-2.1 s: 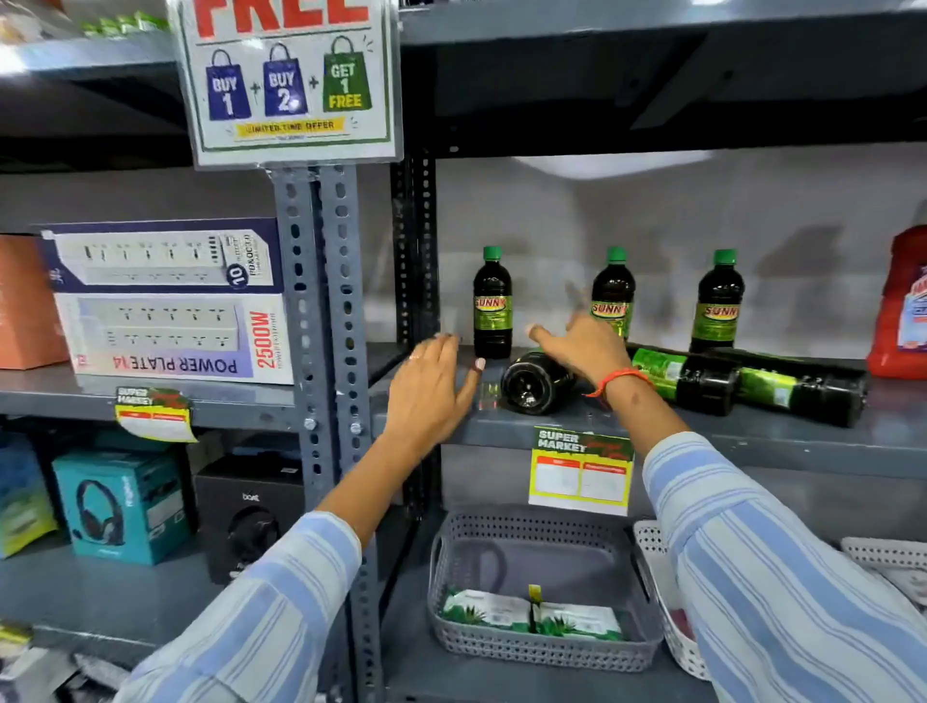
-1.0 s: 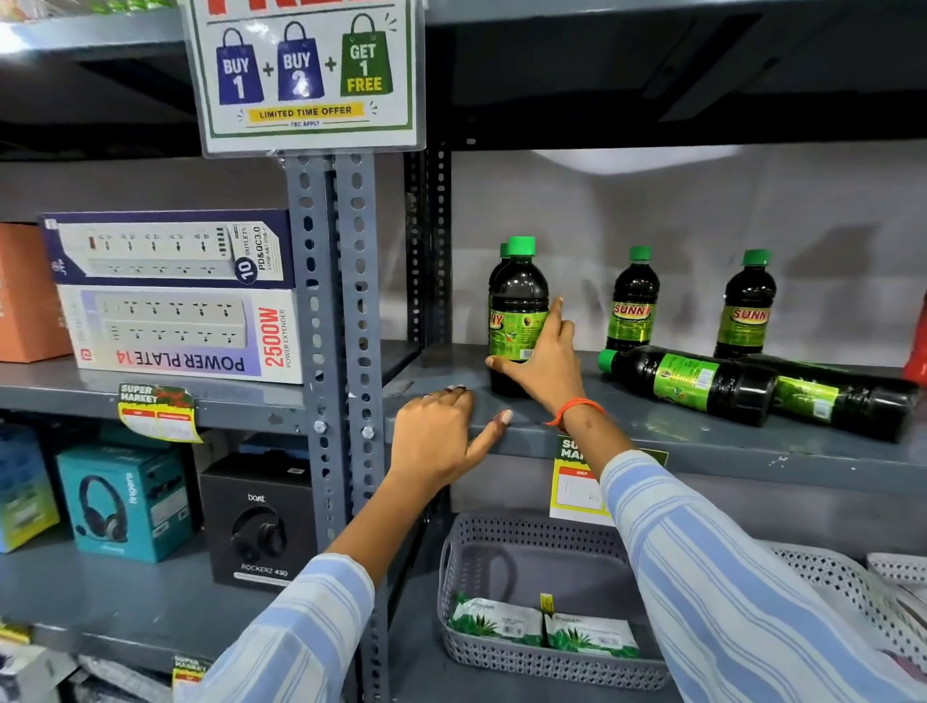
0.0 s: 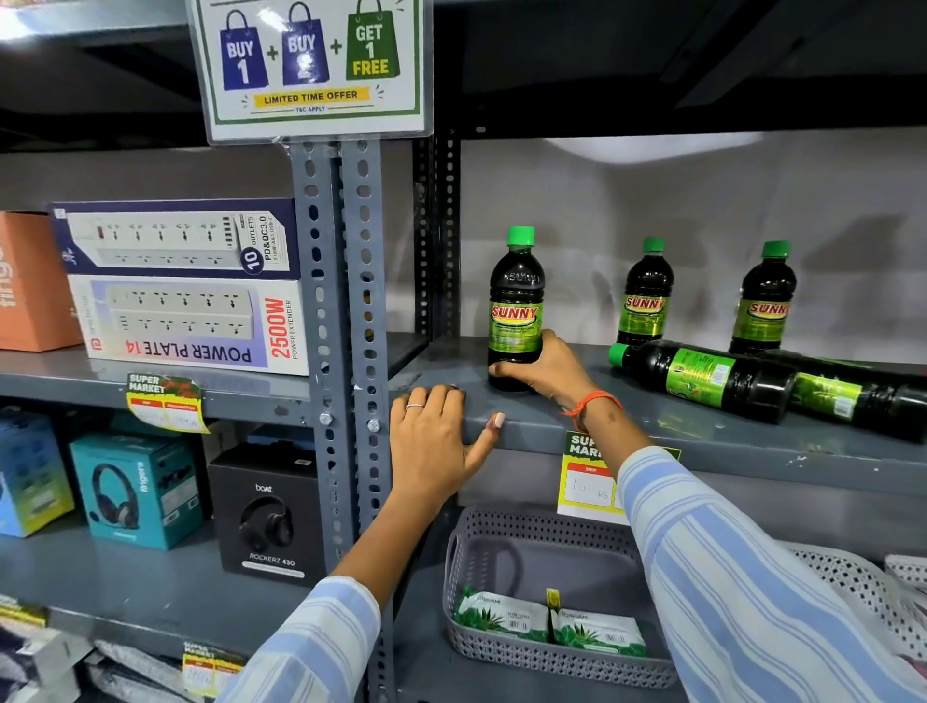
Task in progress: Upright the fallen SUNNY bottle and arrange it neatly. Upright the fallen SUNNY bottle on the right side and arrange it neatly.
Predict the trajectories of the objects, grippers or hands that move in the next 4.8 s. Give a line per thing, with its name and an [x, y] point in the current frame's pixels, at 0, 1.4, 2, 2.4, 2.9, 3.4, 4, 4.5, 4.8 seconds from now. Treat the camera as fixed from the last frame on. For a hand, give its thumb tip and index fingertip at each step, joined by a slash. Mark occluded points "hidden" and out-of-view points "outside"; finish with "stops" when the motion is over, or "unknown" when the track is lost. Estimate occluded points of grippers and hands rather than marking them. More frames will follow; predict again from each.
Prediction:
dark SUNNY bottle with green cap: [702, 378] [707, 380] [694, 322] [694, 323] [690, 323] [688, 324] [700, 327] stops
left hand: [491, 408]/[455, 409] [674, 422]/[616, 433] [669, 419]/[617, 420] [667, 418]/[619, 416] [665, 417]/[618, 414] [664, 417]/[618, 414] [676, 419]/[615, 380] [850, 435]/[777, 381] [841, 435]/[777, 458]
right hand: [489, 373]/[512, 344] [690, 402]/[714, 362] [662, 344]/[718, 327] [666, 378]/[709, 360] [673, 390]/[685, 362] [671, 398]/[670, 368] [686, 375]/[679, 363] [814, 388]/[845, 381] [817, 400]/[844, 388]

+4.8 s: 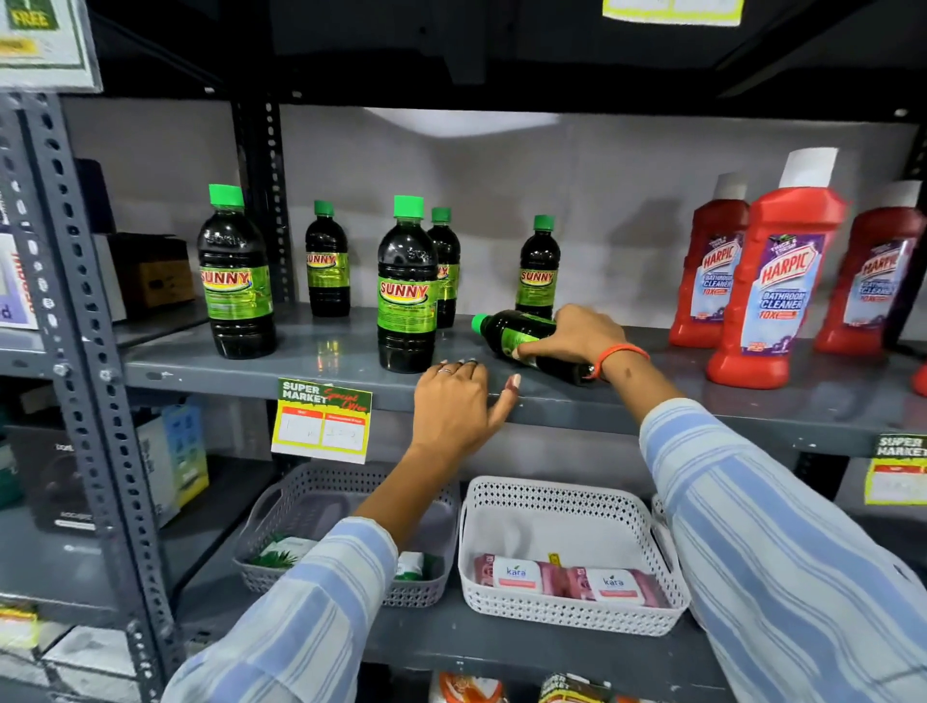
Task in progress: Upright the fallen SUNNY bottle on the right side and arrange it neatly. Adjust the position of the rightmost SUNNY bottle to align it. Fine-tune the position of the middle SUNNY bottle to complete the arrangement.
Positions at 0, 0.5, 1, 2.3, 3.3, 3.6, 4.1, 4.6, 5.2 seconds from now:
dark SUNNY bottle with green cap: [536, 345] [559, 294] [561, 294] [543, 293] [549, 302] stops
left hand: [506, 376]/[471, 398] [507, 373]/[473, 396] [508, 373]/[475, 392] [505, 373]/[475, 390] [540, 362]/[491, 356] [562, 362]/[542, 339] [554, 364]/[548, 341] [553, 363]/[549, 339] [535, 327]/[485, 279]
right hand: [513, 350]/[550, 341] [536, 310]/[578, 296] [540, 337]/[581, 310] [512, 348]/[545, 317] [565, 293]/[536, 305] [577, 298]/[536, 313] [576, 301]/[544, 317] [576, 304]/[551, 320] [585, 293]/[598, 271]

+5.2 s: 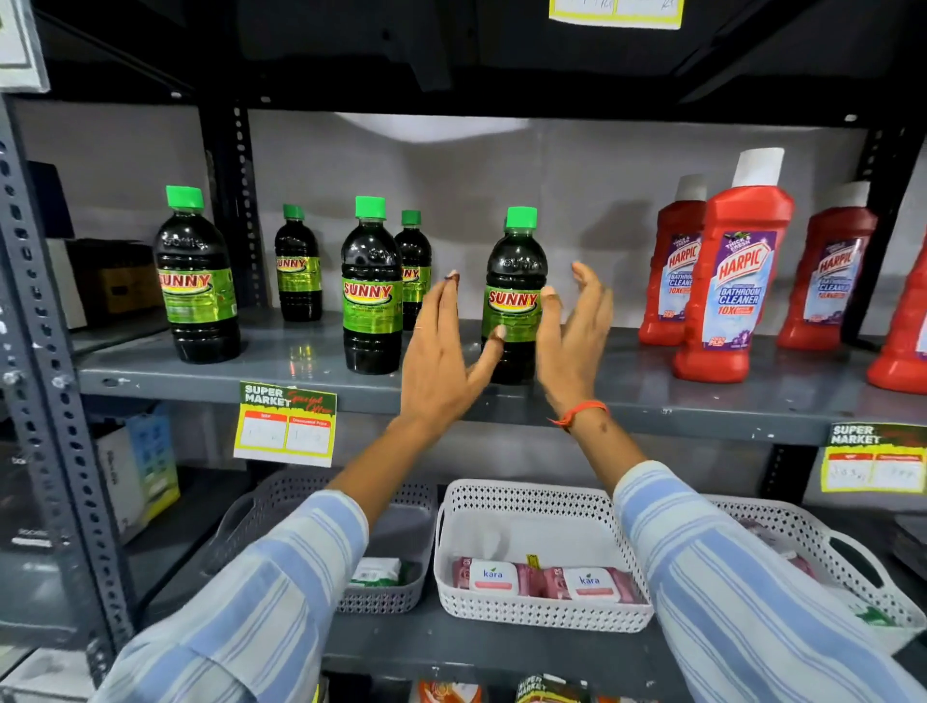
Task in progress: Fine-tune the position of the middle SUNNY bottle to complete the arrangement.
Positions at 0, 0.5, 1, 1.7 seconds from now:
dark SUNNY bottle with green cap: [371, 290] [378, 292] [382, 292] [394, 293]
left hand: [496, 326]/[447, 280] [394, 347]/[358, 325] [387, 340]/[347, 310] [231, 337]/[197, 326]
right hand: [544, 292]/[558, 271] [389, 289]/[390, 309] [406, 292]/[411, 299] [238, 314]/[255, 312]

